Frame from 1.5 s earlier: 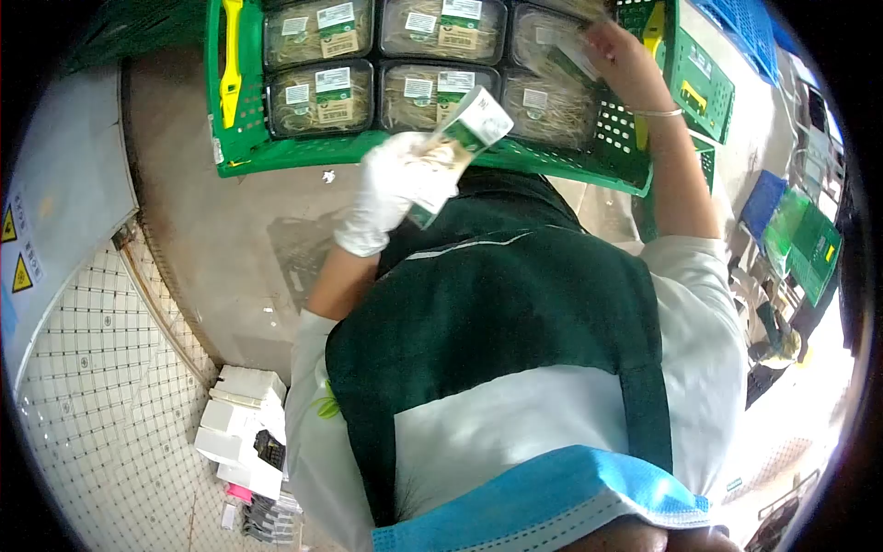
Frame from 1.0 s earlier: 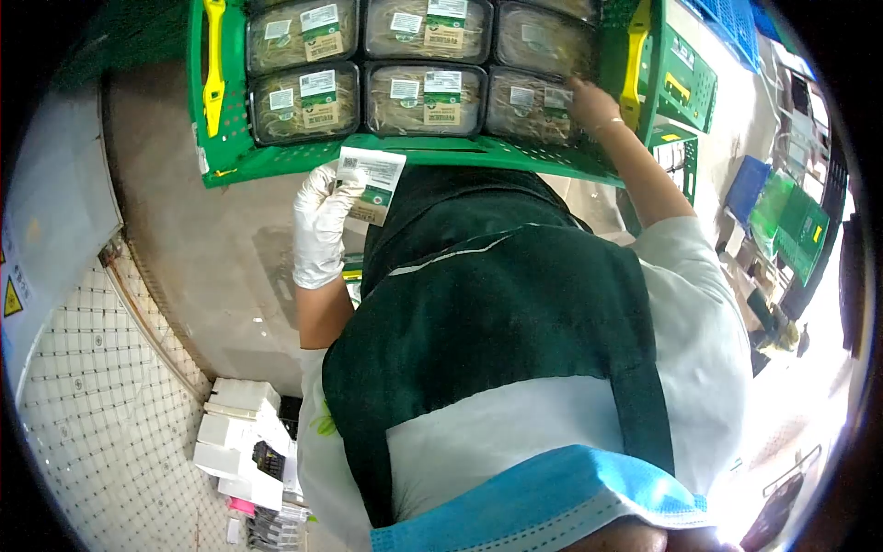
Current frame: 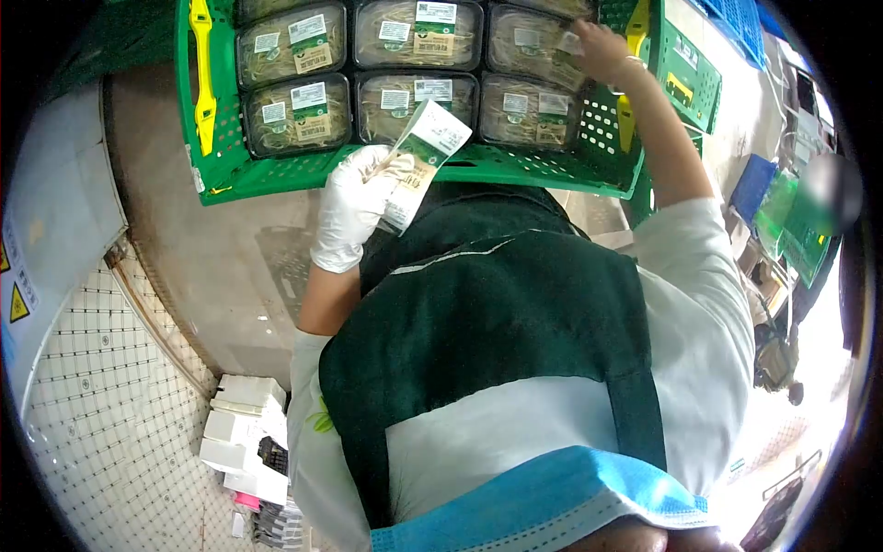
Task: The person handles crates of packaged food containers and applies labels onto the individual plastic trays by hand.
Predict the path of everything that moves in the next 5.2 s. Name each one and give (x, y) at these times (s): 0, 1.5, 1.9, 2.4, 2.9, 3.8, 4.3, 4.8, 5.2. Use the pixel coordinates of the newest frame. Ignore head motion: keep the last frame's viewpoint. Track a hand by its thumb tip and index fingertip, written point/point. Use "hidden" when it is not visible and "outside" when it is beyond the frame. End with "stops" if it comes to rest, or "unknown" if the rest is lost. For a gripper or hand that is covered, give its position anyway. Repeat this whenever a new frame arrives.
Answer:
strip of green and white labels: (418, 163) (446, 127) (326, 145) (205, 101) (273, 65) (82, 355) (173, 375) (138, 358) (55, 369)
green crate of labelled trays: (417, 76) (417, 76) (417, 76) (428, 39) (503, 37) (639, 55) stops
green and white product label: hidden (473, 49) outside outside hidden hidden hidden hidden hidden
left hand: (405, 171)/(402, 159) (439, 119)/(433, 118) (312, 140)/(316, 140) (193, 50)/(201, 46) (258, 11)/(271, 5) (83, 365)/(81, 351) (162, 395)/(166, 397) (131, 364)/(132, 360) (56, 375)/(54, 368)
right hand: (574, 53)/(570, 23) (506, 32)/(511, 19) outside (643, 57)/(644, 64) (699, 119)/(696, 121) unknown

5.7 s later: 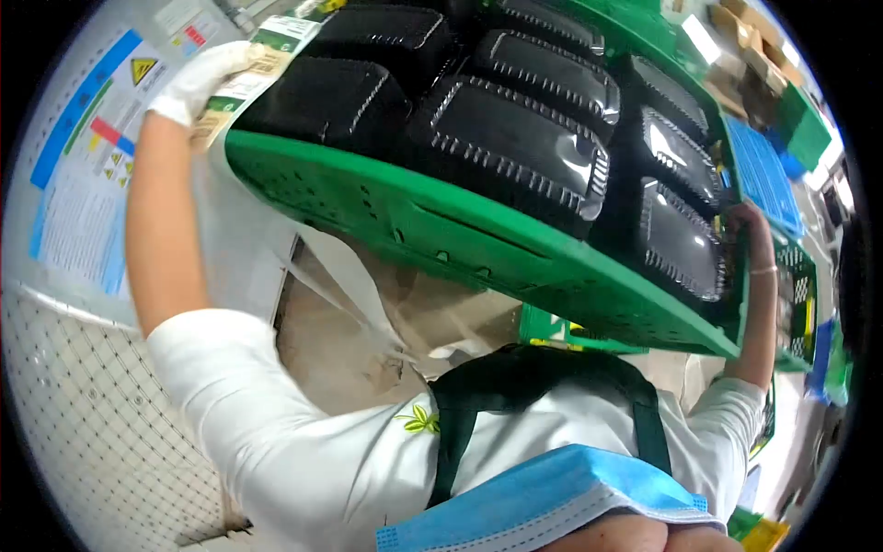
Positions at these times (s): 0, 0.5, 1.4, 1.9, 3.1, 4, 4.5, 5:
strip of green and white labels: (255, 76) (602, 306) (547, 312) (491, 418) (587, 397) (606, 371) (608, 297) (650, 299)
green crate of black sprout trays: (504, 179) (666, 289) (642, 300) stops
black tray of bean sprouts: (320, 103) (320, 103) (320, 103) (589, 336) (593, 330) stops
black tray of bean sprouts: hidden (667, 204) (667, 204) hidden (608, 231) stops
black tray of bean sprouts: (545, 76) (545, 76) (545, 76) (545, 76) (545, 76) (545, 76) (695, 279) (694, 282)
black tray of bean sprouts: (549, 23) (549, 23) (549, 23) (549, 23) hidden (666, 236) (654, 247) (654, 247)
black tray of bean sprouts: (666, 94) (666, 94) (666, 94) (666, 94) (666, 94) (666, 94) (666, 94) (738, 251)
left hand: (258, 51)/(273, 53) (609, 268)/(604, 274) (536, 291)/(540, 288) (490, 427)/(488, 419) (570, 371)/(568, 366) (589, 338)/(584, 331) (657, 308)/(660, 260) (674, 292)/(669, 257)
right hand: (737, 200)/(737, 212) (766, 318)/(765, 321) (709, 302)/(721, 279) (600, 353)/(589, 313) (622, 228)/(624, 228) (668, 237)/(662, 211) (705, 223)/(698, 211) (732, 277)/(721, 239)

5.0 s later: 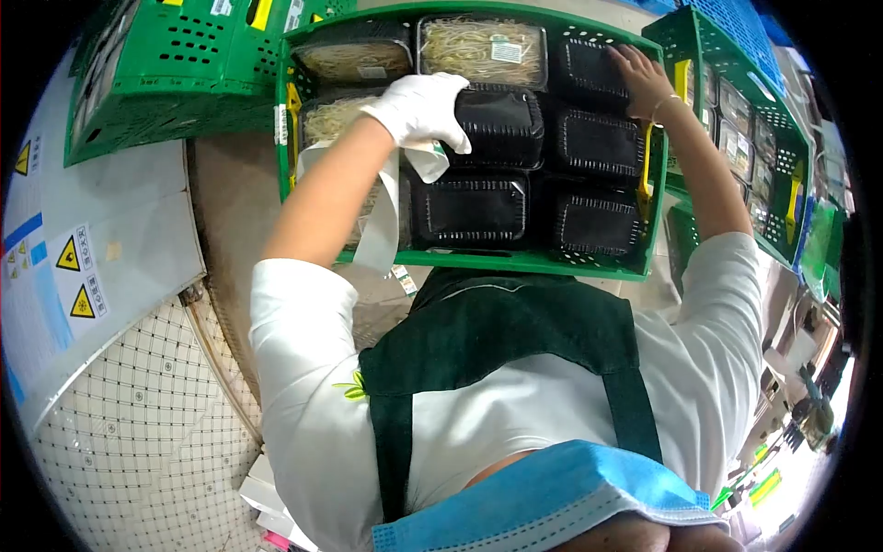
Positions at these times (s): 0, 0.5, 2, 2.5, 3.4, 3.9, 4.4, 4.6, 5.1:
strip of green and white labels: (414, 163) (345, 103) (396, 232) (322, 240) (280, 253) (227, 265) (210, 269) (199, 248) (379, 42)
black tray of bean sprouts: (470, 210) (470, 210) (470, 210) (479, 212) (476, 215) (479, 215) (492, 208) (478, 208) (507, 38)
black tray of bean sprouts: (494, 127) (478, 135) stops
black tray of bean sprouts: (593, 69) (625, 68) (597, 80) stops
left hand: (462, 144)/(461, 81) (370, 63)/(360, 31) (427, 200)/(418, 168) (446, 244)/(452, 163) (267, 190)/(268, 202) (204, 206)/(216, 216) (212, 231)/(218, 233) (187, 235)/(191, 195) (414, 2)/(423, 5)
right hand: (636, 106)/(607, 44) (660, 77)/(628, 35) (625, 252)/(624, 197) (627, 258)/(616, 206) (632, 230)/(648, 212) (506, 200)/(502, 190) (497, 194)/(496, 180) (485, 193)/(484, 170) (504, 263)/(488, 266)

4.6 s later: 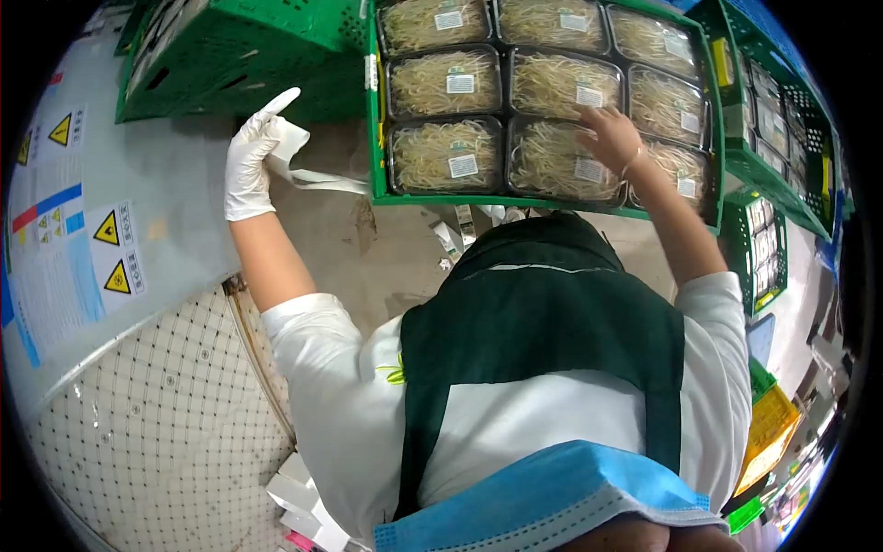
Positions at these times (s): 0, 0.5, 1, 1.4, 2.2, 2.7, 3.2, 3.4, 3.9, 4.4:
strip of green and white labels: (290, 149) outside outside (381, 22) (616, 208) (519, 190) (491, 249) (494, 241) (548, 247) (505, 263)
green crate of black sprout trays: (549, 94) (562, 96) (568, 95) (553, 32) (571, 87) (580, 87) stops
black tray of bean sprouts: (563, 161) (578, 10) stops
green and white product label: hidden hidden hidden hidden hidden hidden hidden hidden (552, 236) (510, 145)
left hand: (283, 126)/(289, 97) outside outside outside (609, 202)/(613, 207) (505, 194)/(482, 167) (486, 254)/(485, 253) (490, 264)/(459, 228) (547, 245)/(529, 215) (492, 264)/(495, 252)
right hand: (580, 131)/(578, 110) (597, 205)/(581, 211) (630, 189)/(609, 191) unknown

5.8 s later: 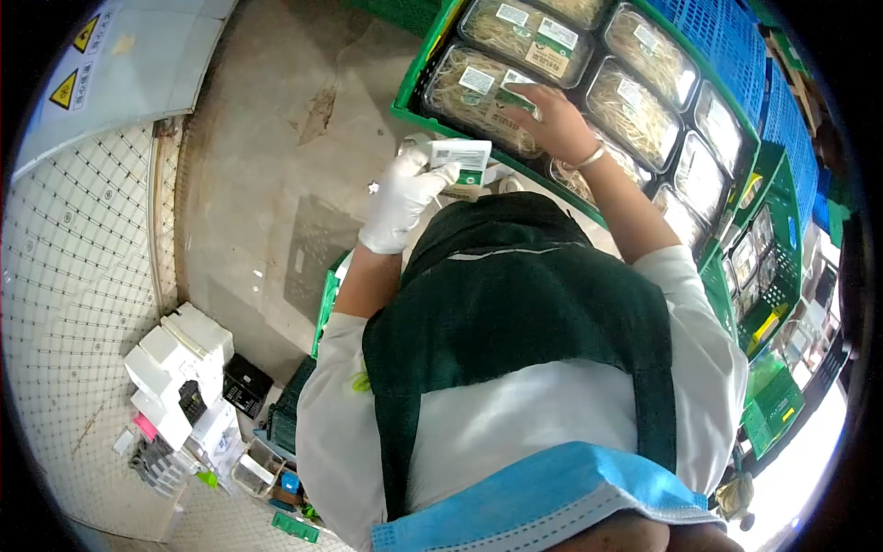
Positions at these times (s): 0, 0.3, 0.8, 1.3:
strip of green and white labels: (461, 166) (499, 177) (525, 157) (481, 150)
green and white product label: hidden hidden (528, 156) outside
left hand: (456, 169)/(464, 157) (502, 157)/(508, 133) (523, 139)/(527, 106) (481, 149)/(487, 138)
right hand: (509, 111)/(512, 89) (517, 164)/(517, 147) (537, 149)/(536, 143) outside

